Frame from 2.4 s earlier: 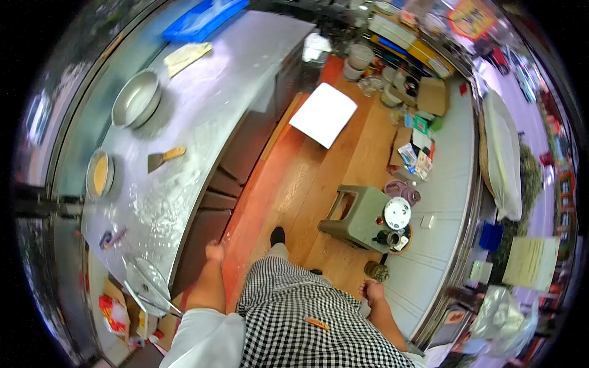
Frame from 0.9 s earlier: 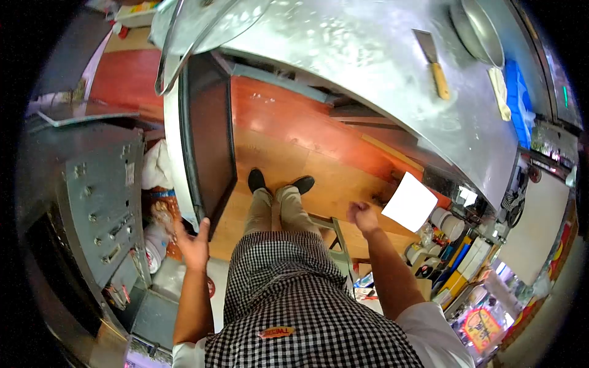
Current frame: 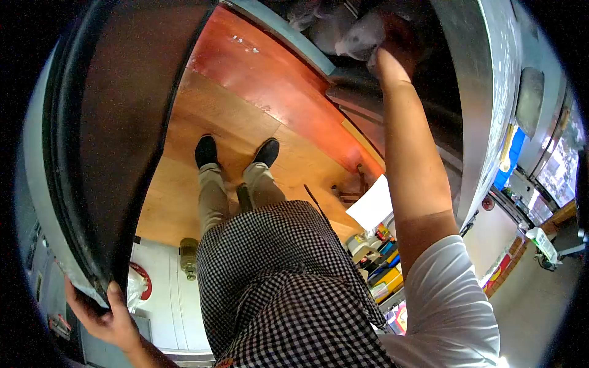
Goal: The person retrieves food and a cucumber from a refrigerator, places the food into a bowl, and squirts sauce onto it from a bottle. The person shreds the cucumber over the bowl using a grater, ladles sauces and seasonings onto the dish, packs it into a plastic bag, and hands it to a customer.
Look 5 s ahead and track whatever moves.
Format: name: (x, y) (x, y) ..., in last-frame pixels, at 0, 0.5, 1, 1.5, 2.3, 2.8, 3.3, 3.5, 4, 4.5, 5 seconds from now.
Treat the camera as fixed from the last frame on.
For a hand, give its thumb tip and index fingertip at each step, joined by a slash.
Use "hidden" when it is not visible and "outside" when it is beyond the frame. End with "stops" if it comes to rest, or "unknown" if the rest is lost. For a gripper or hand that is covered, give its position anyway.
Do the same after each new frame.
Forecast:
stainless steel refrigerator door: (106, 138) (110, 134) (109, 130) (105, 134) (110, 131) (98, 149) (98, 149) (98, 149) (98, 149) (129, 101) (410, 125)
small clear plastic bag of food: hidden hidden hidden hidden (391, 33) (233, 97) (203, 168) (176, 203) (164, 272) (168, 275) (364, 252)
green cucumber: hidden hidden hidden hidden hidden hidden hidden hidden hidden (387, 91) (422, 238)
left hand: (103, 282)/(70, 272) (97, 283)/(67, 278) (97, 287)/(70, 282) (101, 292)/(71, 287) (98, 286)/(67, 276) (185, 255)/(121, 218) (206, 192)/(205, 169) (179, 226)/(182, 215) (145, 286)/(148, 284) (149, 298)/(143, 283) (346, 252)/(381, 208)
right hand: (380, 18)/(383, 7) (392, 34)/(395, 26) (401, 9)/(404, 1) outside (429, 43)/(421, 35) (298, 106)/(298, 104) (281, 50)/(294, 32) (320, 1)/outside outside (387, 139)/(384, 111) (419, 270)/(421, 247)

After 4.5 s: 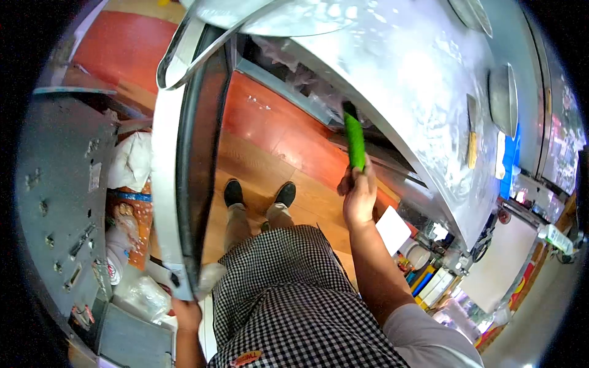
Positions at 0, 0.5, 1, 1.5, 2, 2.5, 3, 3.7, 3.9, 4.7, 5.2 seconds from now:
stainless steel refrigerator door: (193, 152) (353, 160) (437, 201) hidden hidden hidden hidden hidden hidden hidden hidden
small clear plastic bag of food: (209, 278) (353, 250) (423, 228) (451, 269) (453, 291) (454, 299) (440, 319) (457, 308) (461, 303) (462, 291) (465, 292)
green cucumber: (354, 140) (401, 241) (415, 270) (427, 296) (445, 319) (447, 330) (429, 335) (433, 327) (442, 320) (450, 304) (450, 302)
left hand: (190, 294)/(187, 283) (338, 249)/(359, 216) (429, 220)/(430, 212) (460, 264)/(456, 261) (460, 286)/(458, 286) (460, 295)/(458, 295) (446, 316)/(445, 314) (460, 306)/(460, 305) (464, 301)/(464, 301) (463, 291)/(463, 289) (466, 289)/(465, 288)
right hand: (357, 171)/(355, 153) (410, 270)/(410, 253) (415, 291)/(418, 281) (426, 313)/(426, 304) (442, 334)/(443, 327) (445, 341)/(445, 336) (427, 344)/(427, 341) (433, 333)/(430, 332) (442, 326)/(440, 325) (450, 306)/(449, 309) (465, 296)/(465, 296)

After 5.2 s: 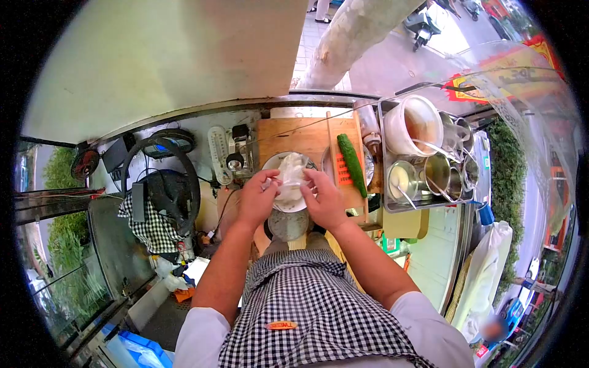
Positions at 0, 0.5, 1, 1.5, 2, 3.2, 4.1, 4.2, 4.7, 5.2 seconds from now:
small clear plastic bag of food: (290, 178) (289, 182) (294, 187) (296, 187) (291, 191) (287, 187) (290, 218) (292, 223) (291, 226) (289, 205)
white patterned bowl: (290, 183) (290, 183) (290, 183) (290, 183) (290, 183) (289, 185) (292, 217) (293, 222) (292, 226) (290, 205)
left hand: (278, 182)/(277, 173) (277, 191)/(273, 179) (277, 193)/(268, 188) (247, 163)/(256, 159) (265, 200)/(264, 195) (253, 188)/(257, 187) (264, 195)/(284, 193) (267, 199)/(286, 198) (269, 202)/(291, 200) (260, 189)/(286, 188)
right hand: (303, 190)/(307, 172) (301, 181)/(298, 176) (315, 201)/(317, 195) (329, 193)/(321, 198) (317, 201)/(325, 204) (314, 191)/(309, 194) (325, 187)/(307, 194) (325, 190)/(308, 196) (319, 203)/(305, 203) (317, 196)/(307, 195)

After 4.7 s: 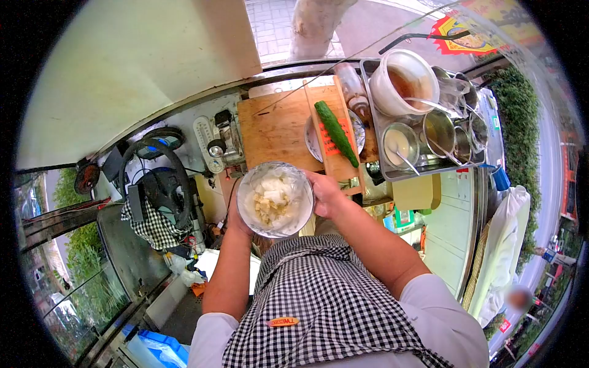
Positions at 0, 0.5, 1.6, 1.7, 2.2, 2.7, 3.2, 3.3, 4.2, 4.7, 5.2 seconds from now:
small clear plastic bag of food: (274, 200) (272, 179) (265, 159) stops
white patterned bowl: (275, 200) (273, 178) (265, 159) stops
squeeze bottle of brown sauce: (353, 93) (353, 93) (355, 91) (352, 92) (301, 146) (291, 170) (296, 208) (284, 202) (277, 189) (282, 187) (281, 196)
left hand: (247, 177)/(270, 172) (237, 165)/(265, 161) (233, 186)/(220, 178) (245, 185)/(229, 172) (321, 163)/(295, 137) (285, 177)/(278, 162) (259, 220)/(267, 220) (259, 238)/(262, 237) (255, 219)/(265, 217) (251, 179)/(270, 183) (252, 186)/(269, 187)
right hand: (301, 172)/(285, 173) (301, 165)/(290, 166) (367, 76)/(369, 77) (372, 70)/(369, 78) (340, 140)/(331, 138) (302, 195)/(317, 160) (287, 195)/(276, 206) (282, 189)/(266, 205) (268, 174)/(256, 189) (270, 171)/(261, 186) (265, 183)/(267, 197)

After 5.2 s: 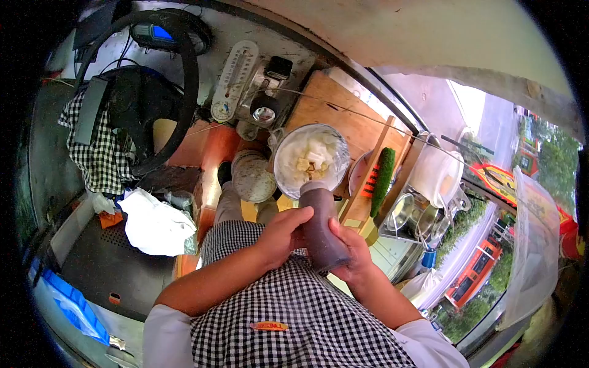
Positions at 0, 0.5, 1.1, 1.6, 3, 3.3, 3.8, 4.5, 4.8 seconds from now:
squeeze bottle of brown sauce: (323, 226) (331, 226) (325, 231) (379, 210) (398, 96) (404, 98) (420, 105) (386, 84) (385, 86)
left hand: (308, 206)/(321, 214) (316, 205)/(328, 214) (309, 209)/(320, 215) (277, 207)/(283, 207) (267, 220)/(263, 210) (275, 226)/(267, 215) (265, 194)/(258, 186) stops
right hand: (336, 219)/(311, 221) (345, 217)/(321, 220) (339, 222)/(315, 222) (376, 234)/(370, 194) (386, 95)/(401, 97) (395, 99)/(410, 99) (415, 106)/(425, 102) (379, 95)/(396, 95) (408, 150)/(425, 140)

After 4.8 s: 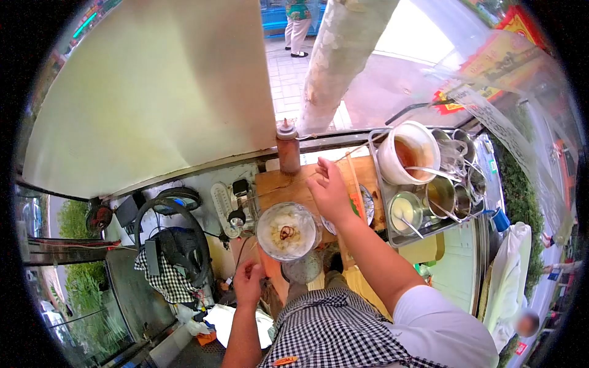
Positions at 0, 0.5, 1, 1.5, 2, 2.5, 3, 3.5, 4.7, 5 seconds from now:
green cucumber: (354, 208) (354, 208) (357, 203) (398, 234) (368, 254) (312, 276) (284, 269) (286, 238) (287, 241) (288, 231)
wooden grater with orange blade plate: (352, 198) (352, 198) (352, 198) (345, 214) (317, 250) (286, 247) (267, 236) (291, 248) (290, 239) (293, 240)
left hand: (257, 266)/(253, 262) (294, 260)/(292, 255) (347, 258)/(337, 255) (354, 248)/(356, 250) (321, 292)/(322, 289) (294, 287)/(298, 284) (279, 278)/(282, 278) (293, 289)/(295, 289) (291, 278)/(292, 278) (295, 283)/(296, 284)
right hand: (309, 180)/(321, 159) (382, 246)/(387, 236) (366, 225)/(371, 214) (406, 262)/(405, 249) (380, 278)/(382, 252) (332, 298)/(325, 272) (307, 295)/(296, 271) (298, 265)/(295, 239) (299, 263)/(296, 237) (297, 252)/(296, 224)

